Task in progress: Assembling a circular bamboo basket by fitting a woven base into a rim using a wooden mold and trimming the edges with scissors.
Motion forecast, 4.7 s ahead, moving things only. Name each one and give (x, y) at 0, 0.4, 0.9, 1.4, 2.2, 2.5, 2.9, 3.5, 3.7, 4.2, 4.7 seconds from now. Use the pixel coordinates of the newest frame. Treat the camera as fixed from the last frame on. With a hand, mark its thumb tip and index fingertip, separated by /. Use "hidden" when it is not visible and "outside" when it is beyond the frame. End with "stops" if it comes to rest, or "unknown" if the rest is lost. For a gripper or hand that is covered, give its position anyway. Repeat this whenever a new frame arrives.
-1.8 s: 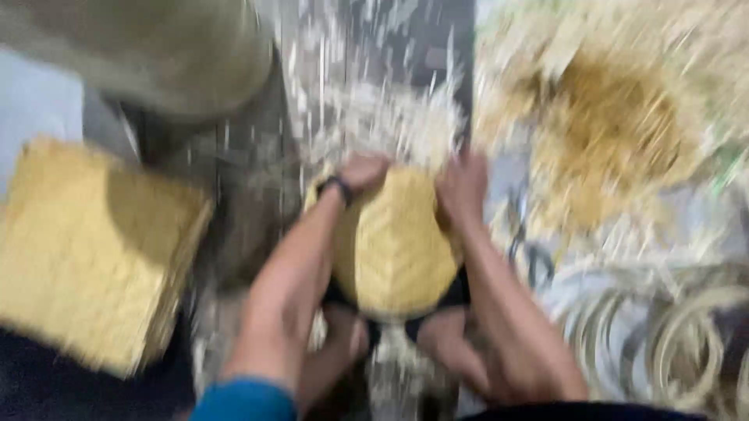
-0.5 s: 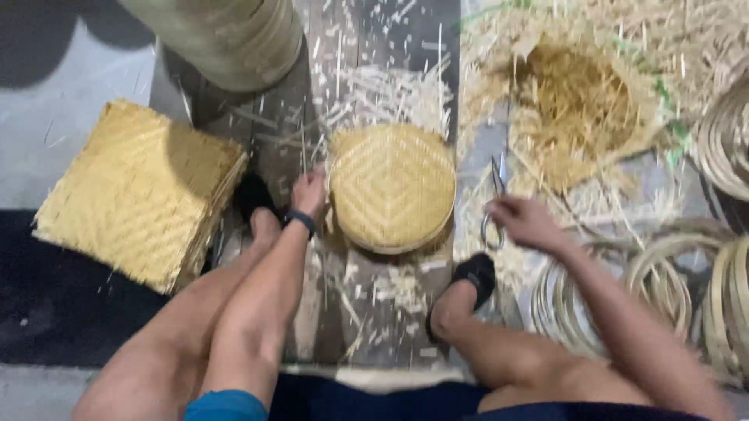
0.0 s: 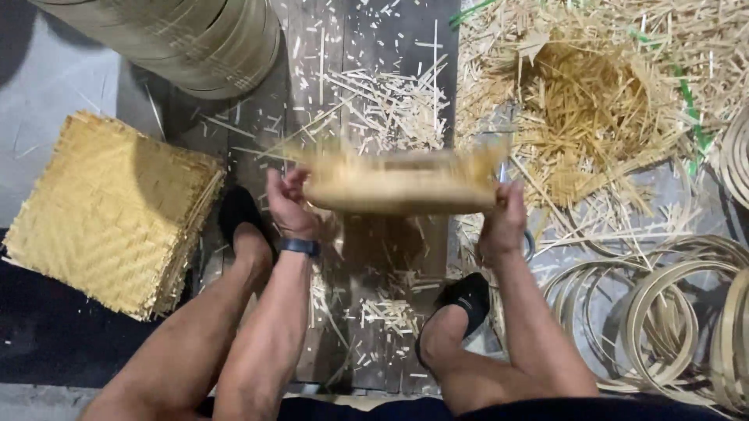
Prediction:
round woven bamboo basket with rim: (400, 189) (408, 217) (393, 227) (393, 224) (393, 225) (395, 229) (390, 223) (389, 224) (391, 225) (387, 230) (392, 225)
round wooden mold: (404, 164) (408, 221) (394, 229) (394, 224) (394, 225) (396, 230) (391, 225) (390, 224) (392, 226) (388, 232) (395, 227)
large metal scissors: (520, 232) (520, 232) (502, 248) (482, 229) (483, 211) (462, 200) (459, 195) (476, 208) (456, 192) (453, 200) (458, 202)
left hand: (266, 172)/(297, 168) (338, 176)/(336, 175) (436, 224)/(400, 192) (430, 236)/(412, 192) (408, 259)/(429, 217) (407, 262)/(431, 223) (431, 238)/(400, 205) (409, 267)/(409, 219) (408, 269)/(409, 221) (383, 276)/(408, 235) (430, 256)/(413, 200)
right hand: (522, 189)/(494, 191) (497, 229)/(483, 232) (501, 275)/(505, 260) (482, 240)/(494, 232) (485, 222)/(494, 208) (473, 218)/(493, 206) (463, 211)/(487, 199) (484, 226)/(496, 220) (468, 210)/(487, 198) (470, 208)/(481, 200) (475, 216)/(485, 204)

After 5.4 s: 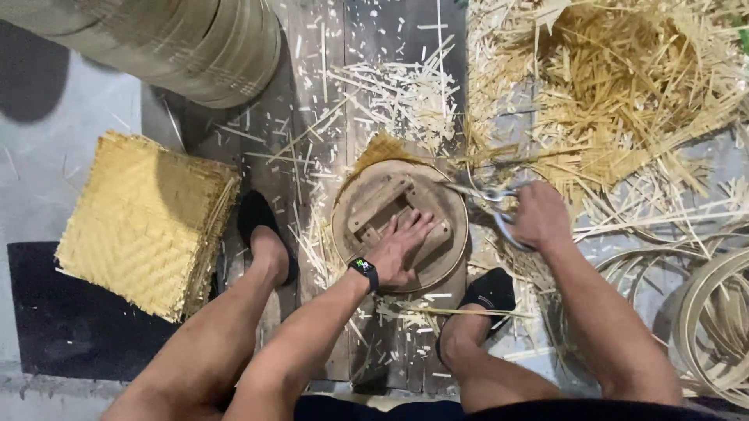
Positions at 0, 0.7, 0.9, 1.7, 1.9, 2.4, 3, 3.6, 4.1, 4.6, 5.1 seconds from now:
round woven bamboo basket with rim: (399, 222) (400, 226) (399, 219) (402, 228) (404, 229) (400, 231) (397, 230) (402, 232) (417, 222) (398, 209) (390, 169)
round wooden mold: (399, 226) (400, 228) (399, 220) (402, 229) (404, 230) (400, 232) (400, 232) (402, 234) (416, 225) (407, 218) (474, 246)
large metal scissors: (489, 196) (468, 194) (485, 198) (493, 202) (464, 186) (556, 194) (534, 206) stops
left hand: (410, 273)/(433, 222) (447, 255)/(415, 211) (435, 263)/(419, 214) (400, 287)/(421, 240) (397, 288)/(423, 241) (410, 248)/(416, 243) (444, 179)/(439, 175) (358, 194)/(354, 190) (380, 278)/(371, 273) (368, 248)/(353, 244) (340, 175)/(338, 164)
right hand: (499, 208)/(518, 194) (488, 210)/(505, 194) (490, 220)/(516, 209) (500, 221)/(518, 215) (481, 206)/(508, 204) (539, 215)/(584, 214) (462, 231)/(464, 235) (457, 261)/(461, 260) (477, 253)/(479, 254) (434, 231)/(441, 207) (516, 225)/(474, 210)

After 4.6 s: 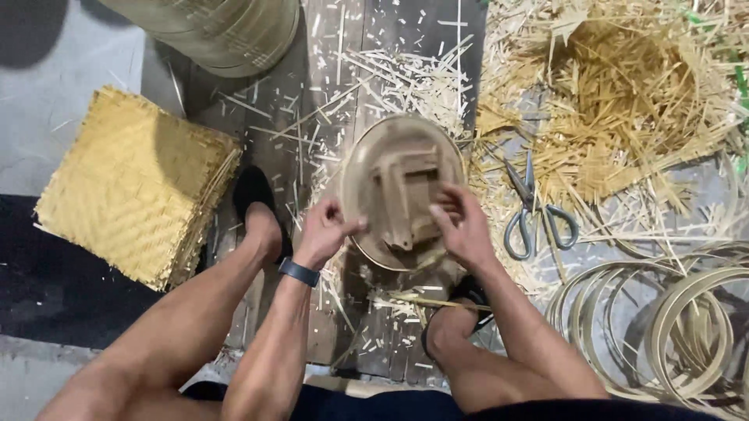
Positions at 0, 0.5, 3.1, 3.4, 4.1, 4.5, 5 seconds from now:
round woven bamboo basket with rim: (398, 187) (399, 142) hidden hidden hidden hidden hidden
round wooden mold: (406, 196) (472, 226) (396, 169) stops
square woven bamboo mat: hidden hidden (100, 188) (132, 170) (141, 165) (144, 163) (95, 153)
left hand: (362, 224)/(348, 220) (348, 143)/(345, 133) (183, 167)/(150, 111) (192, 195)/(185, 195) (215, 199)/(183, 184) (225, 191)/(203, 181) (131, 156)/(121, 156)
right hand: (434, 209)/(442, 187) (512, 209)/(471, 194) unknown

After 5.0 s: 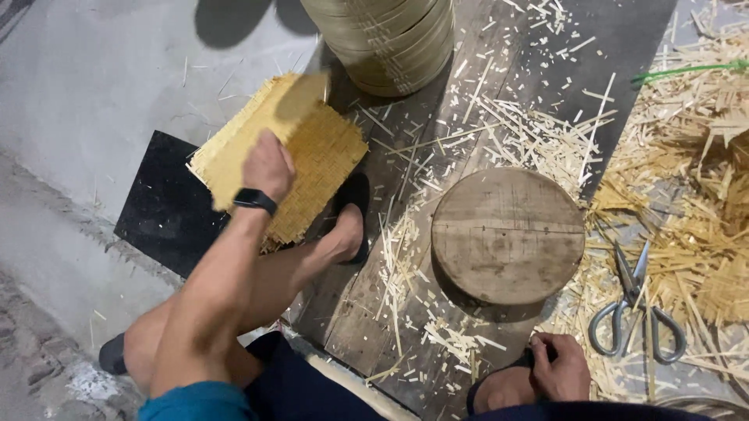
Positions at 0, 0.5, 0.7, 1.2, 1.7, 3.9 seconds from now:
square woven bamboo mat: (267, 138) (522, 257) (514, 248) (515, 240) (530, 232) (520, 241)
left hand: (287, 149)/(279, 146) (466, 323)/(476, 314) (455, 260)/(444, 251) (447, 220)/(434, 212) (465, 247)/(462, 238) (564, 215)/(552, 192)
right hand: (535, 339)/(539, 337) (599, 297)/(575, 285) (557, 291)/(560, 294) (495, 277)/(514, 247) (494, 277)/(506, 257) unknown

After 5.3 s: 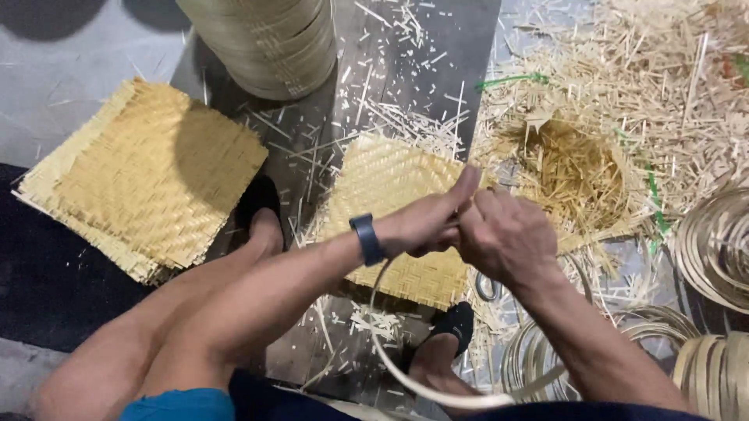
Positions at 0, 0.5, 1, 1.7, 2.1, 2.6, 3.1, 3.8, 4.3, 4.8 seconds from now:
square woven bamboo mat: (396, 210) (396, 210) (396, 210) (396, 210) (396, 210) (396, 210) (396, 210) (396, 210) (426, 207) (407, 216)
thin bamboo rim hoop: (480, 306) (451, 220) (450, 225) (441, 183) (430, 182) (402, 210) (405, 208) (403, 215) (421, 221) (402, 226)
left hand: (464, 169)/(439, 228) (379, 158)/(399, 177) (385, 137)/(381, 160) (349, 133)/(353, 157) (338, 144)/(344, 163) (341, 194)/(338, 180) (345, 201)/(337, 194) (344, 201)/(338, 198) (427, 158)/(426, 158) (423, 161)/(414, 167)
right hand: (448, 210)/(479, 220) (543, 187)/(533, 174) (532, 202)/(518, 187) (547, 201)/(534, 183) (535, 200)/(514, 214) (464, 220)/(471, 213) (466, 217)/(472, 215) (468, 225)/(470, 226) (373, 276)/(381, 237) (432, 170)/(431, 169)

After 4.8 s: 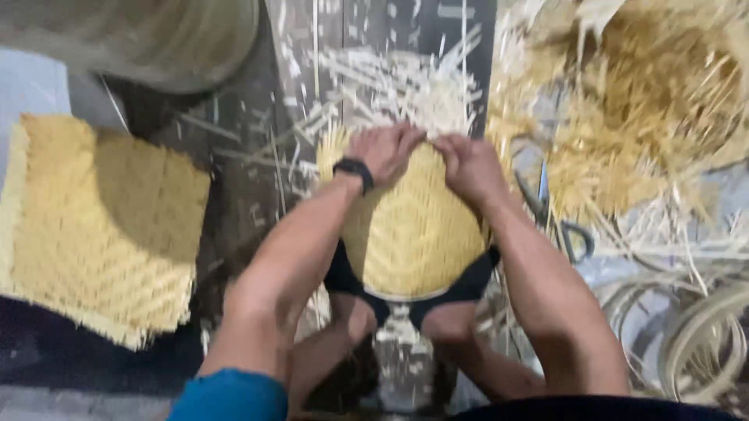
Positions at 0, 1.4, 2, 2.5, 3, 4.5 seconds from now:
round wooden mold: hidden hidden hidden hidden (421, 217) (400, 221)
large metal scissors: (550, 219) (550, 219) (550, 219) (550, 219) (550, 219) (518, 209)
square woven bamboo mat: (412, 220) (410, 210) (413, 201) (413, 166) (421, 212) (397, 217)
thin bamboo rim hoop: (412, 219) (412, 207) (413, 202) (413, 159) (420, 216) (398, 219)
left hand: (422, 140)/(414, 143) (338, 144)/(339, 166) (312, 173)/(310, 176) (287, 164)/(306, 168) (368, 176)/(336, 164) (446, 234)/(425, 186)
right hand: (437, 152)/(436, 147) (360, 137)/(401, 152) (573, 266)/(578, 256) (546, 173)/(509, 176) (519, 221)/(524, 207) (513, 239)/(536, 227)

